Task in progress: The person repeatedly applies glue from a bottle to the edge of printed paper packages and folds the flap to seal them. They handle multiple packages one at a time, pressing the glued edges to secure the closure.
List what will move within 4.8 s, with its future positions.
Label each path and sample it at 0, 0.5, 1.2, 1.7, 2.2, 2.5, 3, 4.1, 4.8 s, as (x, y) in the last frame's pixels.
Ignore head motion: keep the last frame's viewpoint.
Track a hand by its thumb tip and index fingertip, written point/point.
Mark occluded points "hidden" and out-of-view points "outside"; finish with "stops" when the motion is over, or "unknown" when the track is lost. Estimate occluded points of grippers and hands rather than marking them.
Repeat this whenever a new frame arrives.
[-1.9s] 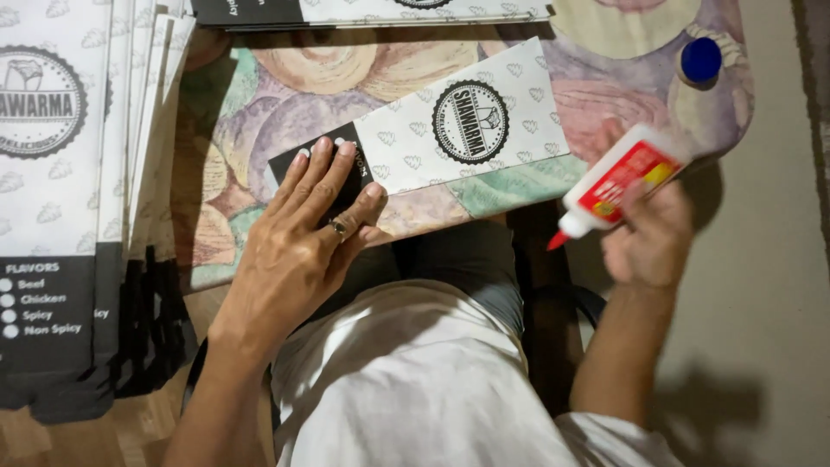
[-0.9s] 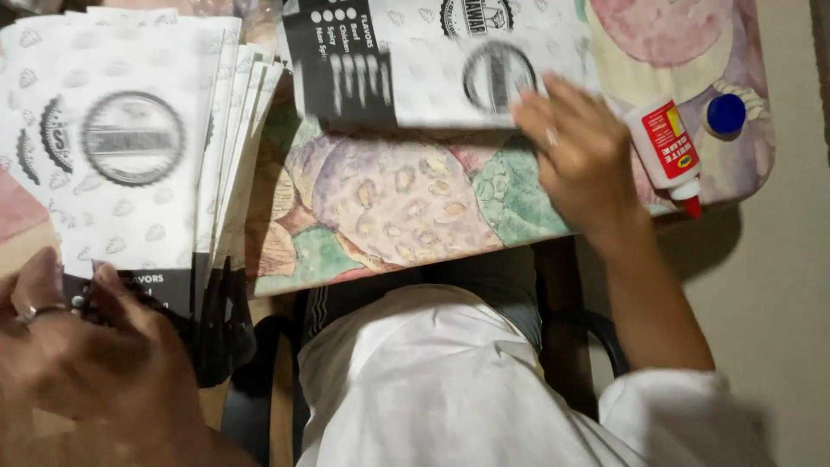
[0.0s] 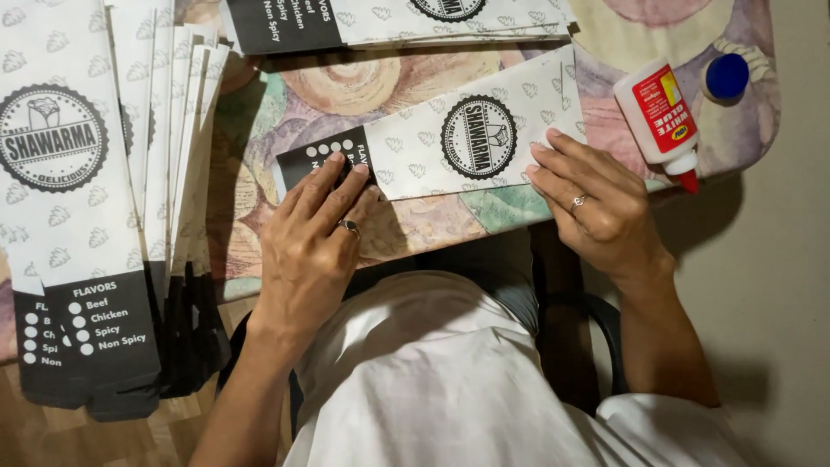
white glue bottle with red label: (659, 119) (659, 119) (659, 119) (659, 119) (659, 119) (660, 122) (776, 136) (643, 165) (376, 194)
left hand: (364, 209)/(375, 197) (386, 219)/(373, 230) (393, 185)/(347, 135) (401, 175)/(419, 122) (355, 202)/(347, 152) (381, 199)/(376, 176) (373, 178)/(367, 189) (345, 124)/(330, 137) (348, 127)/(334, 132)
right hand: (538, 173)/(528, 171) (560, 194)/(512, 179) (478, 187)/(522, 65) (487, 187)/(536, 67) (531, 173)/(567, 76) (662, 138)/(710, 97) (747, 151)/(828, 101) (629, 171)/(714, 132) (384, 216)/(425, 188)

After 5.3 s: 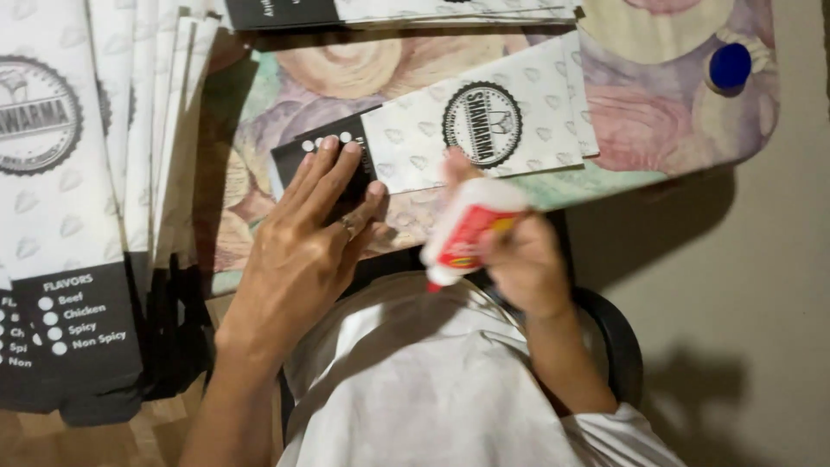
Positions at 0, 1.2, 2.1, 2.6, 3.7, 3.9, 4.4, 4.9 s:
white glue bottle with red label: (469, 233) (684, 137) stops
black and white shawarma paper package: (44, 188) hidden (52, 211) stops
black and white shawarma paper package: (396, 9) (452, 125) (448, 125) (449, 126) (447, 129) (447, 129) (450, 128) (455, 127)
right hand: (486, 238)/(467, 166) (529, 158)/(530, 149) (527, 156)/(526, 153) (527, 157)/(525, 155) (476, 167)/(474, 131) (478, 176)/(467, 91) (517, 171)/(579, 34) (657, 139)/(706, 101)

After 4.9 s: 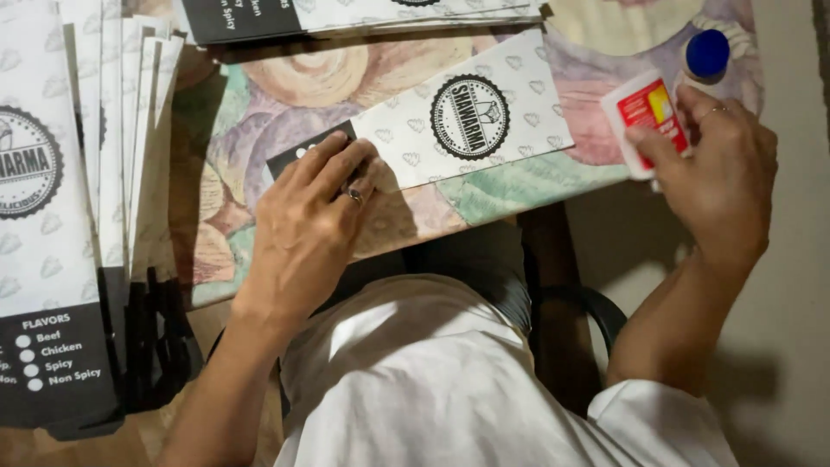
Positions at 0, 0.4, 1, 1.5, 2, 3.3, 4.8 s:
white glue bottle with red label: (648, 127) (765, 124) (637, 132) (627, 136) (383, 193) (640, 115) (637, 111)
black and white shawarma paper package: (425, 127) (433, 120) (432, 123) (432, 124) (427, 104) (408, 192) (22, 202)
black and white shawarma paper package: (363, 12) (363, 12) (363, 12) (363, 12) (363, 12) (363, 12) (402, 145)
left hand: (382, 186)/(372, 170) (376, 166)/(375, 175) (361, 132)/(343, 149) (357, 124)/(340, 133) (345, 112)/(329, 132) (350, 264)/(363, 248) (335, 219)/(346, 205)
right hand: (633, 129)/(680, 89) (767, 121)/outside (618, 136)/(690, 102) (605, 143)/(686, 102) (389, 216)/(435, 165) (626, 113)/(662, 79) (510, 165)/(499, 163)

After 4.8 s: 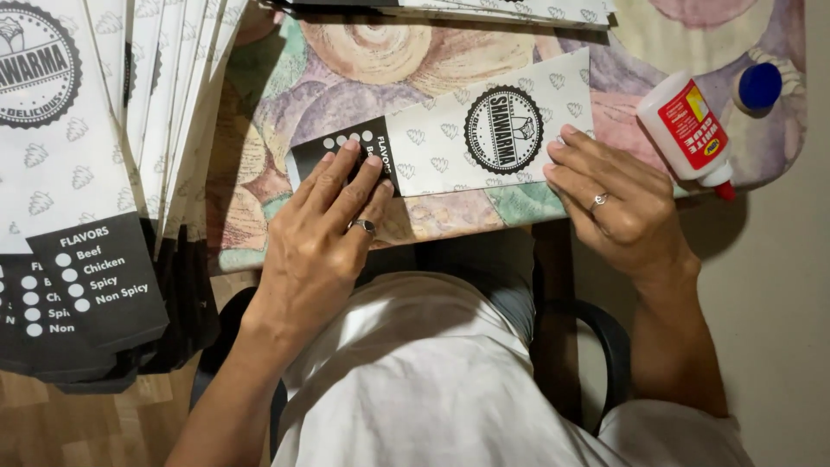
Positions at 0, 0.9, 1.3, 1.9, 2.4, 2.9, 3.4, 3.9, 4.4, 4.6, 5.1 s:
white glue bottle with red label: (687, 130) (687, 130) (687, 130) (687, 130) (687, 130) (687, 130) (687, 130) (711, 144) (691, 168) (669, 168) (613, 168)
black and white shawarma paper package: (447, 137) (451, 135) (452, 136) (453, 136) (453, 133) (452, 139) (459, 137) (458, 129) (468, 133) (472, 128) (454, 122)
left hand: (373, 203)/(387, 190) (395, 193)/(375, 215) (395, 200)/(387, 211) (418, 147)/(414, 164) (359, 181)/(300, 126) (376, 178)/(361, 115) (362, 181)/(385, 135) (400, 191)/(403, 164) (372, 136)/(363, 133) (370, 124)/(360, 132) (361, 105)/(339, 125)
right hand: (554, 172)/(546, 168) (552, 177)/(548, 175) (565, 178)/(523, 176) (475, 175)/(481, 100) (508, 178)/(567, 59) (509, 177)/(589, 64) (536, 236)/(574, 164) (671, 162)/(737, 142) (671, 175)/(764, 149) (647, 175)/(730, 151) (593, 181)/(666, 160)

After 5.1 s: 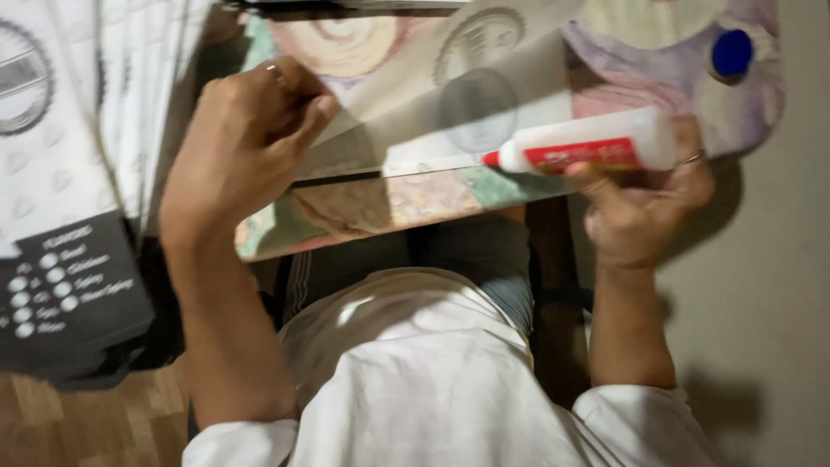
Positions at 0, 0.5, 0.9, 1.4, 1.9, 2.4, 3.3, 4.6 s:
white glue bottle with red label: (586, 145) (387, 164) (417, 191) (628, 188) (655, 90) (673, 106) (732, 114) (681, 132)
black and white shawarma paper package: (428, 110) (437, 89) (436, 116) (427, 120) (399, 180) (39, 161) (52, 152) (52, 152)
black and white shawarma paper package: outside outside outside outside outside (425, 34) (440, 109) (444, 102)
left hand: (331, 97)/(313, 118) (327, 89)/(311, 114) (340, 172)/(370, 135) (383, 222)/(387, 164) (283, 246)/(283, 235) (3, 239)/(28, 310) (361, 178)/(378, 152) (336, 90)/(314, 112)
right hand: (570, 160)/(640, 134) (384, 187)/(432, 161) (427, 210)/(433, 122) (644, 191)/(650, 138) (649, 43)/(656, 0) (554, 62)/(508, 53) (688, 124)/(745, 106) (660, 136)/(734, 117)

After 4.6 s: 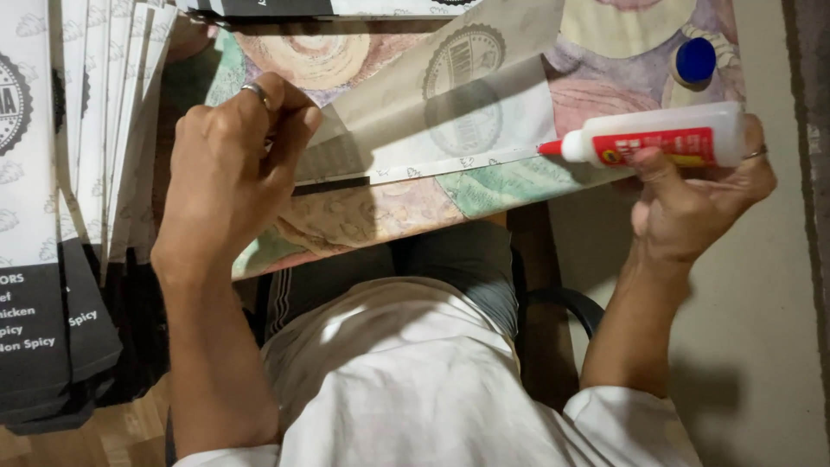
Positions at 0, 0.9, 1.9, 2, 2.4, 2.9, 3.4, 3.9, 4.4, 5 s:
white glue bottle with red label: (651, 140) (405, 159) (609, 131) (613, 123) (625, 125) (625, 125) (603, 113) (662, 116) (637, 125) (649, 115)
black and white shawarma paper package: (421, 119) (410, 102) (403, 179) (405, 187) (199, 129) (14, 161) (4, 180) stops
black and white shawarma paper package: (389, 5) (389, 5) (389, 5) (389, 5) outside (402, 29) (406, 162) (411, 163) (421, 178) (413, 159)
left hand: (311, 110)/(290, 132) (323, 128)/(314, 136) (371, 254)/(359, 242) (359, 241)/(356, 246) (98, 230)/(58, 189) (62, 205)/(1, 195) (360, 198)/(364, 170) (391, 209)/(372, 189) (398, 206)/(392, 197) (389, 166)/(371, 190)
right hand: (631, 143)/(699, 124) (413, 185)/(464, 129) (591, 118)/(618, 91) (590, 80)/(620, 25) (443, 24)/outside (499, 52)/(457, 33) (614, 116)/(619, 108) (638, 128)/(668, 109) (638, 122)/(677, 65) (637, 123)/(675, 97)

